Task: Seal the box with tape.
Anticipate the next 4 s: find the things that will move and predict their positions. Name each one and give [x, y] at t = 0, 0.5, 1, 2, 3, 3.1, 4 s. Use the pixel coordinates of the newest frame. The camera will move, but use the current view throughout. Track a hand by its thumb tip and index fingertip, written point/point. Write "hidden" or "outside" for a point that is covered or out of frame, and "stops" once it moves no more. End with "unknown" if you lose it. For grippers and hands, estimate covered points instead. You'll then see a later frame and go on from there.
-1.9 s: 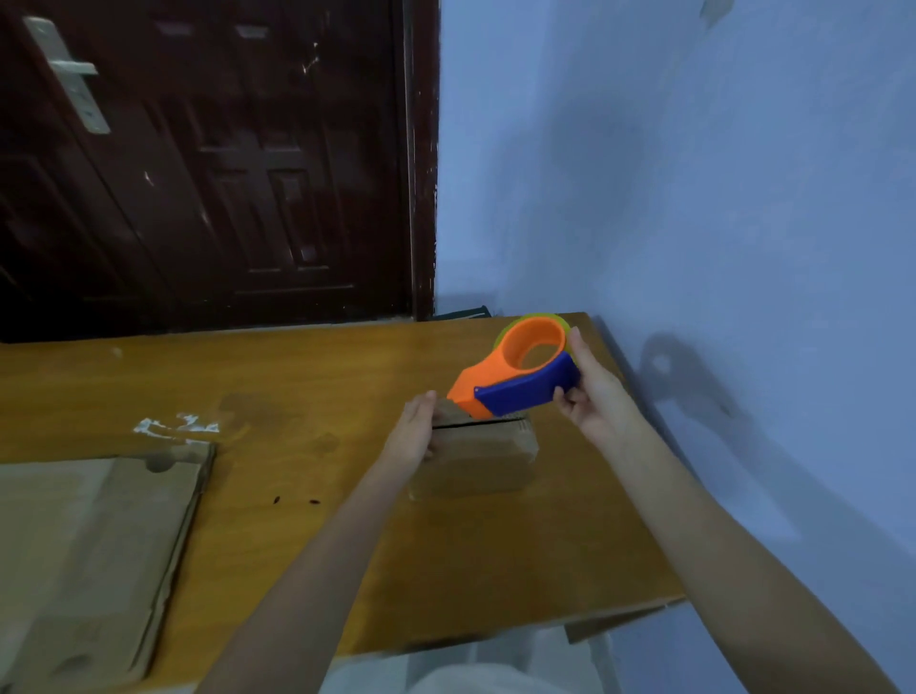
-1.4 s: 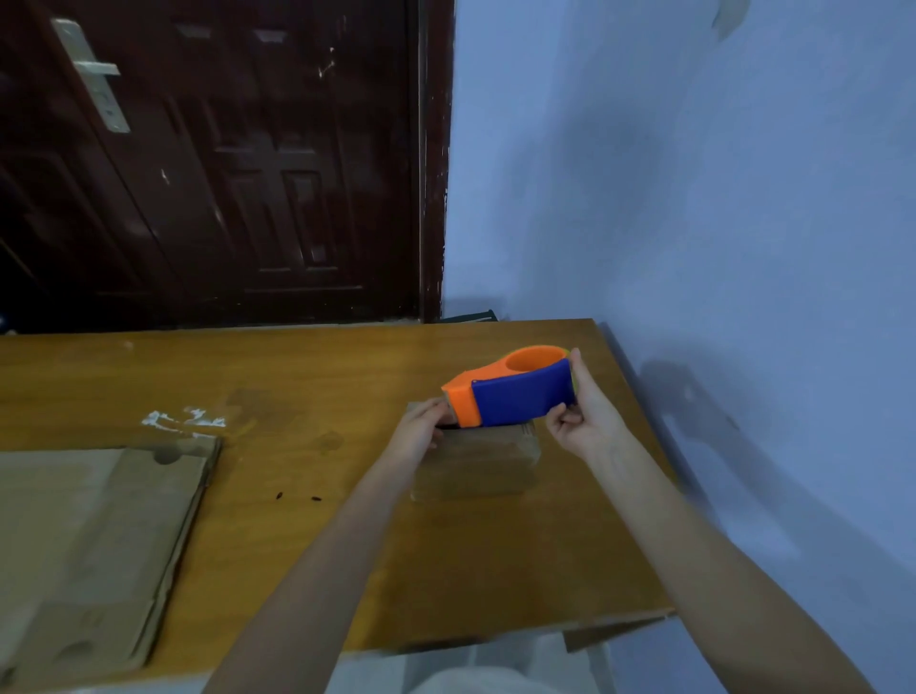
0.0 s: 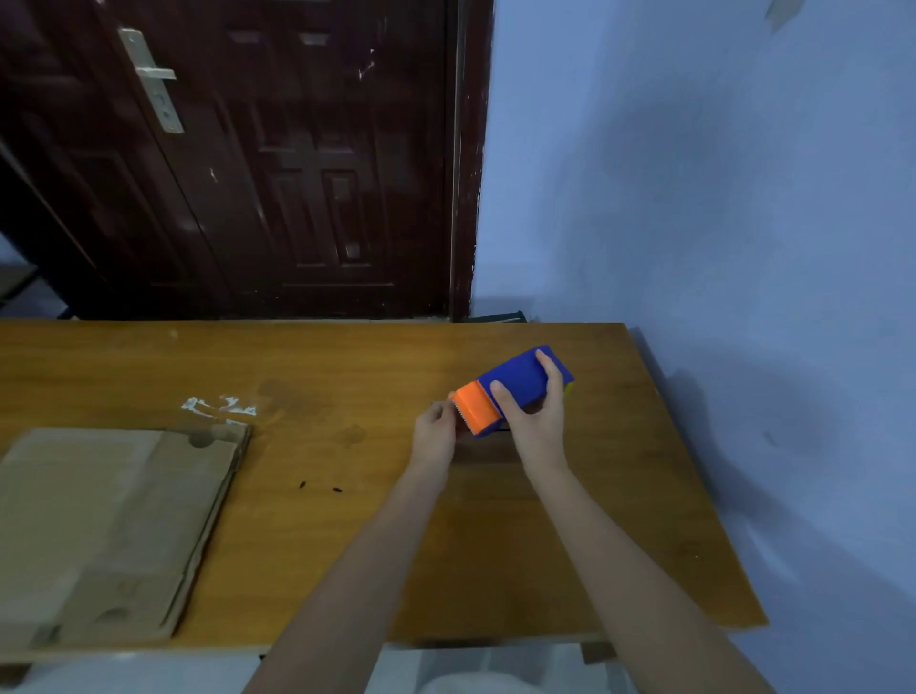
orange and blue tape dispenser with yellow roll: [512, 389] [525, 374] [516, 382] [520, 375] [514, 377] [513, 379] [526, 378]
left hand: [448, 397]/[466, 413] [467, 393]/[474, 422] [458, 391]/[457, 413] [457, 387]/[449, 397] [456, 382]/[451, 406] [456, 382]/[456, 409] [460, 393]/[454, 420]
right hand: [492, 379]/[539, 347] [522, 353]/[571, 353] [512, 359]/[556, 358] [534, 356]/[565, 368] [529, 356]/[560, 367] [528, 357]/[562, 365] [523, 354]/[572, 355]

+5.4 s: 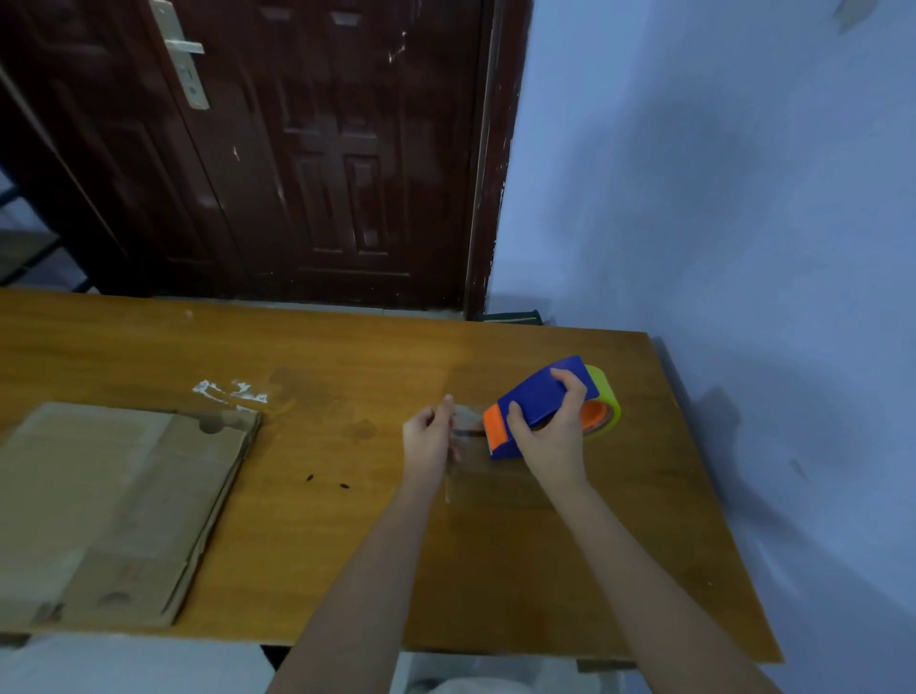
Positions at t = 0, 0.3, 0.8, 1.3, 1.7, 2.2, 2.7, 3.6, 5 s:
orange and blue tape dispenser with yellow roll: [551, 408] [549, 402] [536, 396] [536, 399] [536, 400] [530, 410] [517, 422] [609, 415] [566, 417]
small brown cardboard box: [501, 462] [501, 462] [501, 462] [501, 462] [501, 462] [487, 467] [476, 470] [485, 460] [458, 460]
left hand: [448, 398]/[453, 425] [439, 405]/[446, 421] [435, 416]/[440, 440] [434, 418]/[434, 442] [426, 438]/[415, 425] [466, 475]/[458, 414] [476, 482]/[439, 419] [474, 477]/[440, 419] [488, 478]/[472, 419]
right hand: [509, 404]/[548, 369] [513, 396]/[554, 365] [491, 403]/[513, 369] [490, 407]/[510, 379] [490, 407]/[510, 380] [481, 411]/[506, 384] [479, 417]/[512, 396] [579, 399]/[625, 386] [517, 418]/[540, 398]

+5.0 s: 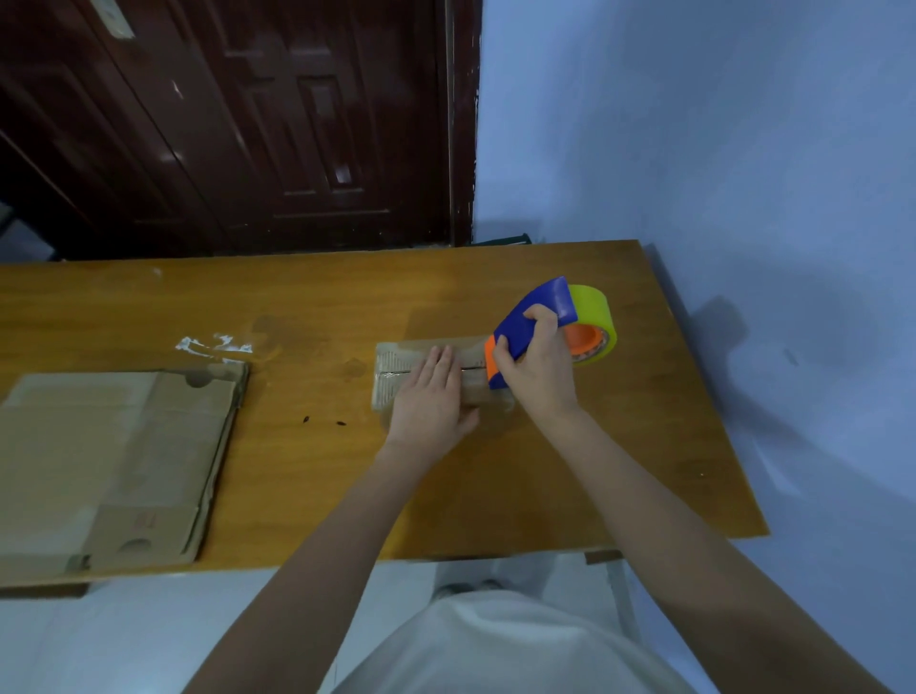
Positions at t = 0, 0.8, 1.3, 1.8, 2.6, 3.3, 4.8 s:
orange and blue tape dispenser with yellow roll: [551, 329] [570, 339] [611, 328] [588, 332] [607, 379] [605, 417] hidden
left hand: [478, 399]/[457, 344] [506, 401]/[483, 344] [511, 400]/[490, 345] [511, 400]/[491, 347] [512, 398]/[517, 351] [505, 410]/[523, 358] [506, 418]/[524, 360]
right hand: [502, 336]/[523, 313] [536, 334]/[580, 310] [575, 327]/[613, 301] [543, 324]/[570, 298] [561, 358]/[595, 325] [594, 355]/[635, 353] unknown

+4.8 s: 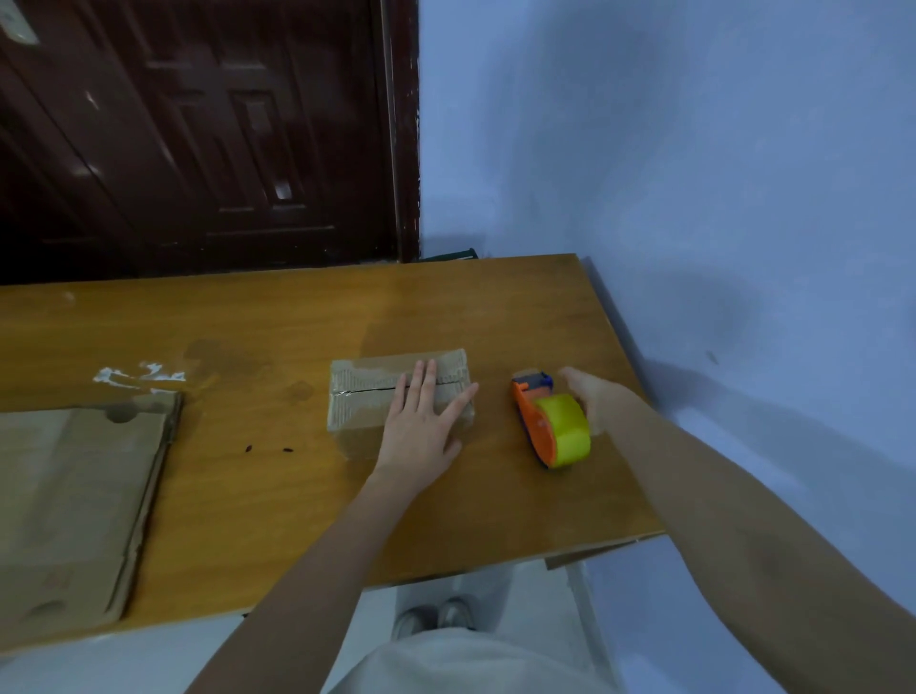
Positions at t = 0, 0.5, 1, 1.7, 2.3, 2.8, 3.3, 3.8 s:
orange and blue tape dispenser with yellow roll: hidden [545, 410] [545, 410] [545, 410] [545, 410] [545, 410] [545, 410] [531, 395]
small brown cardboard box: [399, 401] [400, 399] [398, 401] [398, 405] [402, 398] [405, 388] [432, 380] [427, 374]
left hand: [459, 431]/[474, 373] [460, 431]/[475, 373] [452, 415]/[441, 362] [454, 415]/[436, 360] [363, 372]/[344, 335] [371, 399]/[345, 367] [429, 417]/[399, 371] [429, 414]/[395, 363]

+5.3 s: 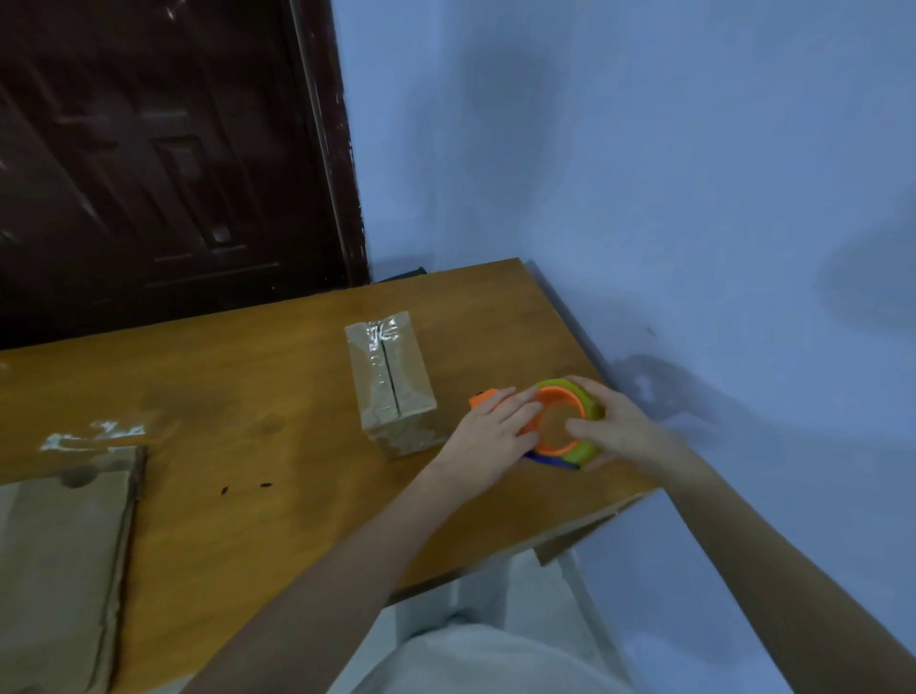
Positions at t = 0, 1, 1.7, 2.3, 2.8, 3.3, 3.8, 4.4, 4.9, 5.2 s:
orange and blue tape dispenser with yellow roll: [550, 424] [496, 376] [461, 381] [459, 374] [469, 369] [492, 358] [484, 361] stops
left hand: [521, 465]/[529, 447] [402, 340]/[419, 346] [400, 394]/[417, 412] [384, 399]/[399, 414] [356, 420]/[373, 437] [323, 413]/[336, 451] [332, 408]/[342, 439] [336, 409]/[344, 441] [359, 413]/[370, 444] [359, 412]/[365, 435]
right hand: [557, 419]/[560, 378] [504, 356]/[525, 332] [452, 371]/[502, 344] [451, 349]/[493, 335] [478, 342]/[514, 341] [461, 356]/[508, 327] [438, 373]/[461, 346] [436, 385]/[455, 362] stops

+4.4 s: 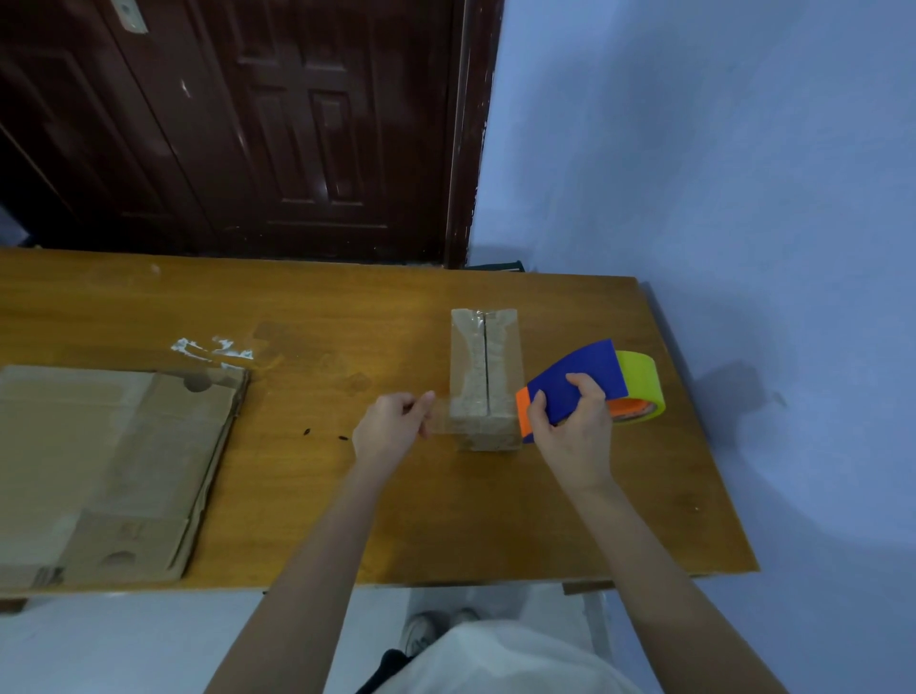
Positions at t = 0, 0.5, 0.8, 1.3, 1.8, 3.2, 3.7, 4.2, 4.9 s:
orange and blue tape dispenser with yellow roll: [590, 389] [591, 391] [592, 390] [593, 386] [596, 389] [632, 397] [617, 398] [602, 398] [615, 439]
left hand: [427, 388]/[427, 421] [447, 399]/[449, 431] [446, 397]/[445, 421] [444, 399]/[441, 421] [453, 410]/[466, 451] [478, 438]/[509, 390] [487, 432]/[513, 388] [491, 436]/[509, 393] [519, 442]/[508, 396]
right hand: [534, 395]/[560, 377] [537, 394]/[554, 382] [539, 394]/[555, 383] [542, 394]/[559, 378] [544, 394]/[565, 371] [604, 378]/[648, 370] [592, 380]/[620, 366] [553, 390]/[575, 363] [589, 409]/[609, 381]

